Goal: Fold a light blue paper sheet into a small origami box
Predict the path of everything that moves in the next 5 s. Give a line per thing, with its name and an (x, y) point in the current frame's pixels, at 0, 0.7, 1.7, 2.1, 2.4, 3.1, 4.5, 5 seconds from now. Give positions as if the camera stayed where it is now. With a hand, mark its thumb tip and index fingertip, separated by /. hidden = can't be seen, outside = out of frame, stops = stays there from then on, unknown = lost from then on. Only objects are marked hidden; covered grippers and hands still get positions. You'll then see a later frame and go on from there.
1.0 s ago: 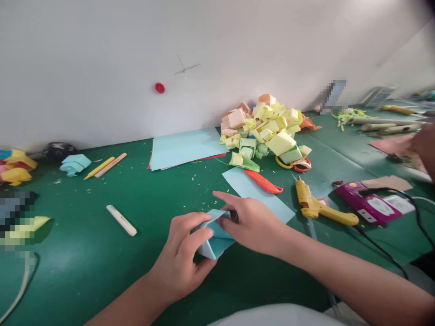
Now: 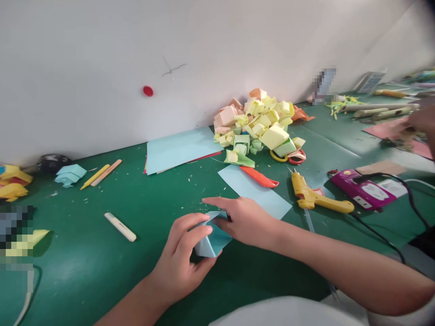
light blue origami box: (213, 235) (216, 237) (228, 205) (231, 205) (229, 208) (228, 209) (226, 212) (224, 223)
left hand: (207, 242)/(211, 230) (204, 219)/(217, 214) (214, 194)/(222, 189) (218, 199)/(221, 196) (219, 200)/(222, 198) (215, 198)/(215, 209) (211, 194)/(222, 193) (207, 208)/(220, 206)
right hand: (219, 220)/(204, 201) (222, 220)/(204, 188) (235, 192)/(230, 200) (234, 195)/(226, 196) (233, 193)/(227, 202) (232, 196)/(225, 194) (229, 185)/(215, 185) (220, 200)/(209, 193)

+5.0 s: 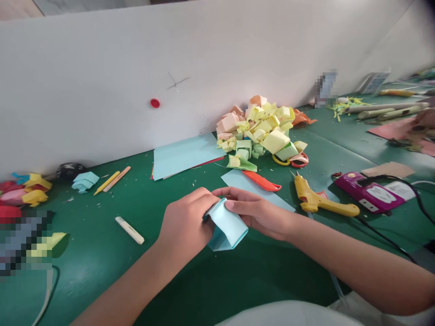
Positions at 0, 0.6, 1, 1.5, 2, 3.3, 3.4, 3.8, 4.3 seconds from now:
light blue origami box: (226, 225) (228, 224) (227, 219) (231, 208) (207, 202) (214, 213) (213, 212) (214, 214) (214, 208)
left hand: (210, 211)/(222, 210) (217, 211)/(232, 193) (213, 213)/(224, 193) (225, 228)/(216, 186) (200, 215)/(196, 184) (210, 228)/(214, 216) (203, 222)/(203, 205) (206, 217)/(204, 201) (194, 210)/(195, 195)
right hand: (222, 204)/(212, 197) (227, 201)/(216, 195) (229, 194)/(215, 195) (237, 187)/(219, 184) (238, 178)/(229, 169) (226, 224)/(228, 225) (226, 223)/(227, 225) (224, 225)/(223, 228) (224, 221)/(215, 220)

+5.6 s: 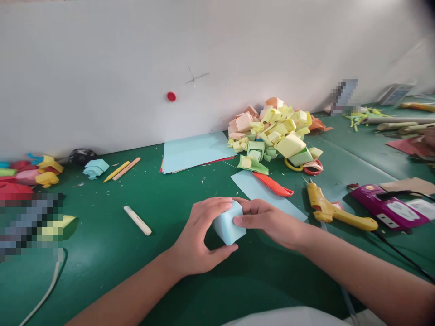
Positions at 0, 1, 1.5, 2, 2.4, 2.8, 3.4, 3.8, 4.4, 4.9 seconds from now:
light blue origami box: (229, 223) (227, 220) (228, 221) (229, 218) (229, 209) (219, 207) (221, 214) stops
left hand: (234, 240)/(233, 208) (226, 230)/(229, 210) (218, 224)/(224, 210) (218, 220)/(221, 200) (223, 222)/(229, 209) (218, 217)/(215, 198) (220, 231)/(213, 196) (219, 229)/(213, 197) (220, 228)/(215, 198) (221, 229)/(216, 200)
right hand: (232, 221)/(236, 230) (233, 227)/(229, 232) (237, 234)/(230, 238) (239, 221)/(232, 226) (237, 209)/(237, 215) (236, 213)/(231, 216) (234, 227)/(225, 193) (235, 230)/(226, 197) stops

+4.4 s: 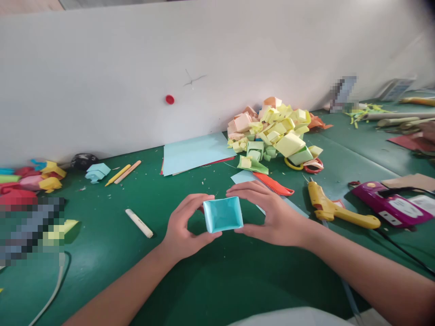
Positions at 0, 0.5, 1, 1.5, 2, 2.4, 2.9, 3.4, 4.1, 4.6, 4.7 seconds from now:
light blue origami box: (223, 215) (223, 215) (224, 218) (225, 210) (218, 216) (188, 204) (146, 196) stops
left hand: (221, 229)/(215, 199) (221, 230)/(216, 202) (221, 233)/(216, 205) (218, 221)/(213, 188) (207, 210)/(216, 196) (182, 196)/(192, 185) (145, 187)/(146, 183) (149, 174)/(153, 167) (195, 170)/(192, 163) (194, 170)/(192, 167) (194, 173)/(196, 175)
right hand: (236, 232)/(226, 198) (237, 232)/(228, 199) (238, 234)/(228, 203) (240, 224)/(226, 186) (235, 241)/(226, 183) (240, 220)/(230, 184) (247, 217)/(240, 191) (248, 218)/(240, 194) (248, 216)/(240, 195) (245, 221)/(240, 195) (243, 221)/(240, 195)

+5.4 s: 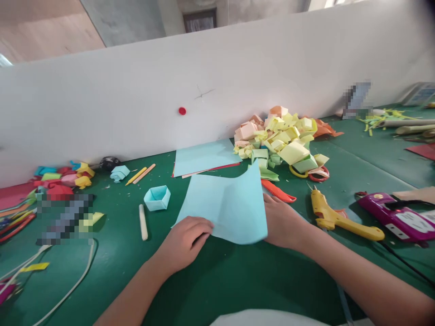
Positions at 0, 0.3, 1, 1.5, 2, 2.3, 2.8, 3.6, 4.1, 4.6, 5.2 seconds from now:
light blue paper sheet: (223, 206) (244, 228) (228, 206) (221, 196) (229, 213) (234, 222) (221, 213) (224, 220) (219, 216) (223, 220) (226, 223)
left hand: (206, 232)/(212, 235) (195, 237)/(204, 242) (192, 225)/(199, 228) (203, 230)/(204, 228) (195, 222)/(197, 205) (215, 256)/(226, 232) (203, 238)/(217, 225) (210, 249)/(221, 229) (197, 231)/(215, 224) (215, 258)/(221, 233) (214, 252)/(224, 238)
right hand: (250, 222)/(243, 214) (248, 219)/(237, 208) (250, 203)/(246, 174) (252, 191)/(253, 173) (251, 200)/(255, 168) (251, 212)/(245, 200) (239, 234)/(224, 211) (245, 239)/(229, 226) (250, 225)/(228, 224) (252, 231)/(231, 223) (248, 242)/(230, 227)

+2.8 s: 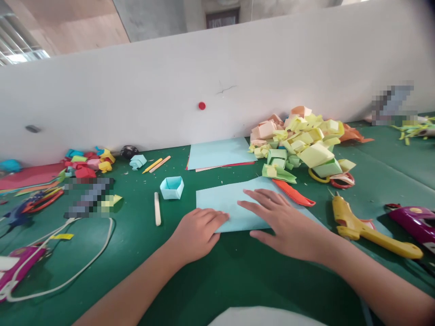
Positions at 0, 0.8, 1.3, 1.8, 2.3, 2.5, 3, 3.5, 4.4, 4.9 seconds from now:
light blue paper sheet: (236, 206) (238, 213) (234, 209) (237, 213) (240, 216) (240, 216) (241, 217) stops
left hand: (215, 228)/(230, 218) (222, 240)/(234, 222) (211, 220)/(228, 216) (227, 249)/(234, 225) (226, 243)/(237, 231) (225, 244)/(238, 231) (231, 259)/(239, 228) (231, 253)/(242, 225) (231, 251)/(241, 227) unknown
right hand: (253, 229)/(240, 205) (258, 235)/(242, 220) (266, 222)/(241, 218) (266, 228)/(245, 218) (262, 238)/(243, 221) (261, 238)/(243, 223) (258, 250)/(242, 223) (255, 252)/(240, 219) stops

